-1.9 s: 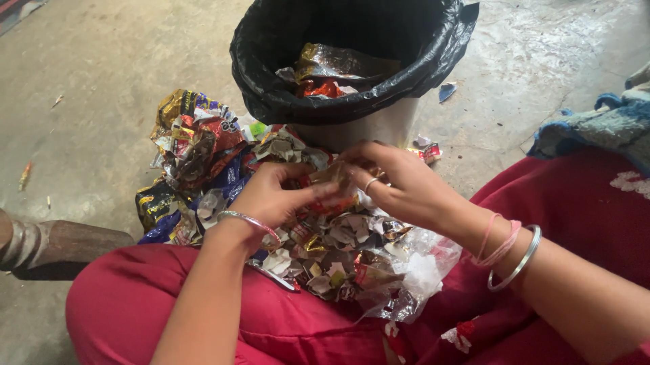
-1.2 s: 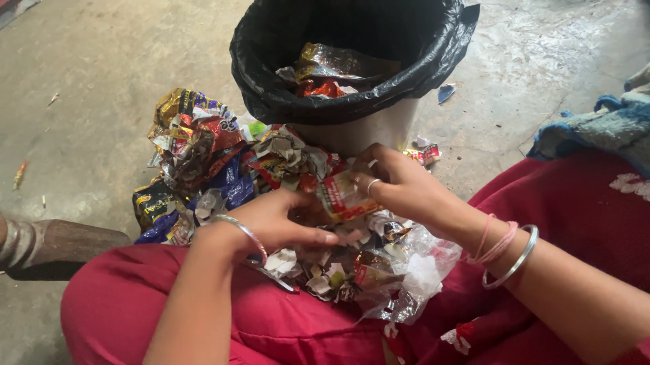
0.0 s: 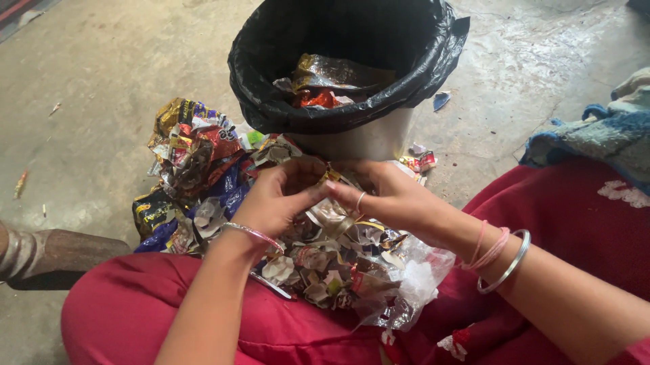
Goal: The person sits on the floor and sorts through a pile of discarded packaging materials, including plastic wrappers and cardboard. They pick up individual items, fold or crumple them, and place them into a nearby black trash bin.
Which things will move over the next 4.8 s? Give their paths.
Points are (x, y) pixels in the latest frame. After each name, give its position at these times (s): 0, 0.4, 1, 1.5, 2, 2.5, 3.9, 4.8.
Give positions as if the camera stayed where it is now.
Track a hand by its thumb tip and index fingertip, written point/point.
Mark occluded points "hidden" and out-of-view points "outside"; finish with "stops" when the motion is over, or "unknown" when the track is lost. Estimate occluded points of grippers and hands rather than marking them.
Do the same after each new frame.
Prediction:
small red and gold foil wrapper: (333, 201) (343, 202) (349, 200) (323, 129) (320, 103) (317, 81) stops
left hand: (329, 187)/(329, 170) (333, 178)/(327, 180) (341, 196)/(339, 182) (316, 122)/(307, 102) (375, 35)/(336, 9) (304, 172)/(298, 166) (340, 222)/(332, 188) (344, 219)/(341, 188)
right hand: (332, 190)/(327, 179) (339, 192)/(332, 177) (346, 178)/(341, 173) (376, 149)/(355, 163) (364, 173)/(355, 182) (349, 194)/(346, 190) (354, 198)/(342, 185) (358, 206)/(343, 187)

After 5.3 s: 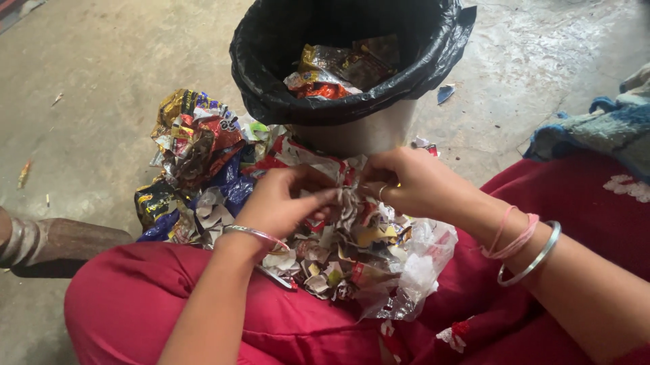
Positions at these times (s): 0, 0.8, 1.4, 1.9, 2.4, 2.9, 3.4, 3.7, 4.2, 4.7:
handful of white and orange cardboard scraps: (347, 193) (332, 181) (334, 178) (336, 170) (338, 172) (340, 179) (345, 177) (344, 178) (341, 178) (352, 180)
left hand: (331, 198)/(335, 187) (312, 171)/(309, 178) (332, 175)/(338, 170) (334, 177)/(336, 164) (326, 175)/(341, 165) (336, 173)/(337, 165) (338, 169)/(341, 167) (341, 173)/(340, 171) (343, 178)/(344, 172) (349, 174)/(341, 169)
right hand: (369, 190)/(365, 182) (354, 181)/(350, 174) (346, 177)/(343, 175) (351, 153)/(351, 188) (349, 166)/(343, 179) (347, 170)/(338, 177) (350, 165)/(351, 163) (347, 162)/(347, 178) (347, 161)/(350, 174) (353, 158)/(352, 175)

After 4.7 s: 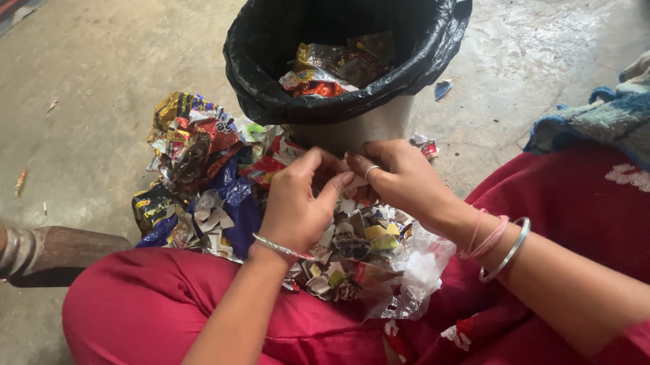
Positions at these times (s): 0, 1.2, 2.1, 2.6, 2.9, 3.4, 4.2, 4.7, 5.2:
handful of white and orange cardboard scraps: (350, 180) (354, 172) (330, 179) (344, 180) (351, 181) (344, 184) (328, 176) (324, 207) (313, 197)
left hand: (348, 174)/(339, 170) (350, 204)/(330, 170) (333, 172)/(331, 168) (320, 175)/(333, 171) (334, 166)/(340, 174) (340, 185)/(343, 177) (318, 167)/(323, 159) (314, 170)/(343, 184) (298, 161)/(313, 173)
right hand: (351, 158)/(351, 176) (373, 170)/(359, 161) (344, 178)/(335, 174) (363, 173)/(348, 165) (365, 183)/(351, 165) (348, 175)/(350, 180) (356, 176)/(343, 172) (326, 210)/(318, 151) (336, 178)/(321, 150)

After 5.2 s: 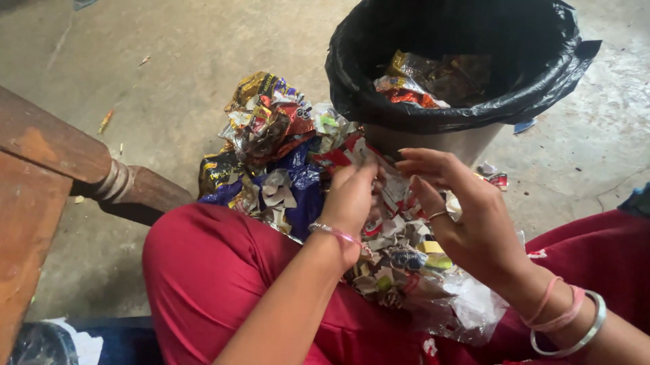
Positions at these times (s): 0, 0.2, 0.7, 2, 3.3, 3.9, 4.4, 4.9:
large red and white snack packet: (353, 160) (353, 160) (353, 160) (393, 164) (386, 178) (405, 176) (391, 182) (368, 172)
handful of white and orange cardboard scraps: (374, 198) hidden hidden (417, 99) stops
left hand: (371, 160)/(384, 175) (357, 88)/(376, 121) (428, 54)/(423, 44) (405, 182)/(405, 166) (311, 121)/(324, 128) (390, 180)/(411, 190) (353, 167)/(371, 169) (350, 192)/(359, 172)
right hand: (415, 185)/(407, 154) (423, 178)/(413, 151) (425, 194)/(414, 165) (427, 178)/(427, 151) (454, 173)/(445, 168) (448, 181)/(431, 180) (447, 173)/(433, 151) (431, 173)/(420, 164)

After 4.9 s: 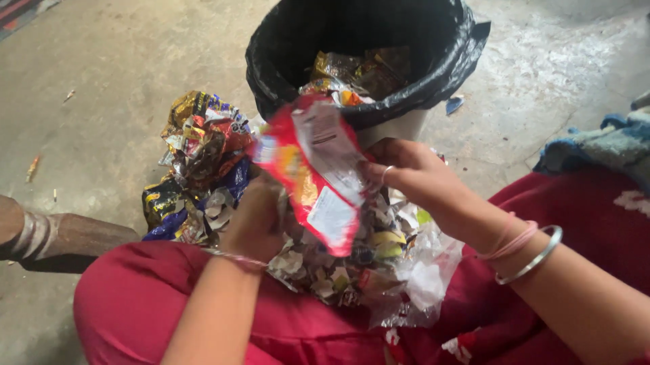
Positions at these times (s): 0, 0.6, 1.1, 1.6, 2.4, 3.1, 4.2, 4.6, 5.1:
large red and white snack packet: (315, 172) (333, 195) (362, 15) (395, 84) (355, 57) stops
red, white and brown cardboard piece: hidden hidden hidden hidden hidden (350, 176) (344, 170) (344, 164) (343, 161)
left hand: (301, 196)/(307, 174) (327, 181)/(321, 145) (350, 25)/outside (412, 54)/(418, 46) (351, 234)/(349, 179) (346, 174)/(340, 164) (335, 180)/(338, 159) (338, 179)/(335, 162) (335, 170)/(337, 155)
right hand: (370, 164)/(363, 156) (367, 173)/(358, 163) (396, 151)/(378, 158) (397, 157)/(379, 160) (371, 215)/(358, 185) (381, 181)/(362, 163) (365, 178)/(363, 164) (359, 178)/(365, 163) (360, 183)/(354, 165)

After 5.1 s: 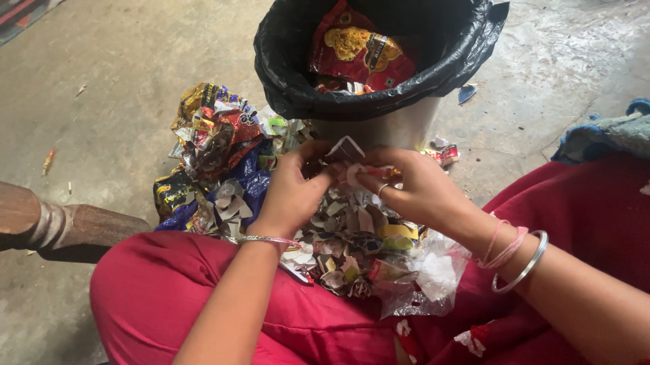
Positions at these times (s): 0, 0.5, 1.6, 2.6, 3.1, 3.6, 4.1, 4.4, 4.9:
red, white and brown cardboard piece: (347, 157) (356, 150) (361, 170) (360, 168) (355, 172) (361, 168) (354, 173) (350, 167) (349, 170)
left hand: (340, 167)/(342, 152) (347, 162)/(344, 158) (356, 168)/(356, 165) (362, 177)/(364, 160) (344, 172)/(353, 165) (356, 167)/(359, 166) (346, 161)/(352, 166) (345, 163)/(349, 166) (340, 159)/(346, 167)
right hand: (364, 180)/(359, 161) (358, 183)/(359, 169) (367, 159)/(365, 164) (366, 161)/(374, 167) (366, 168)/(363, 168) (370, 168)/(367, 167) (368, 169)/(366, 165) (359, 172)/(358, 171) (365, 172)/(365, 168)

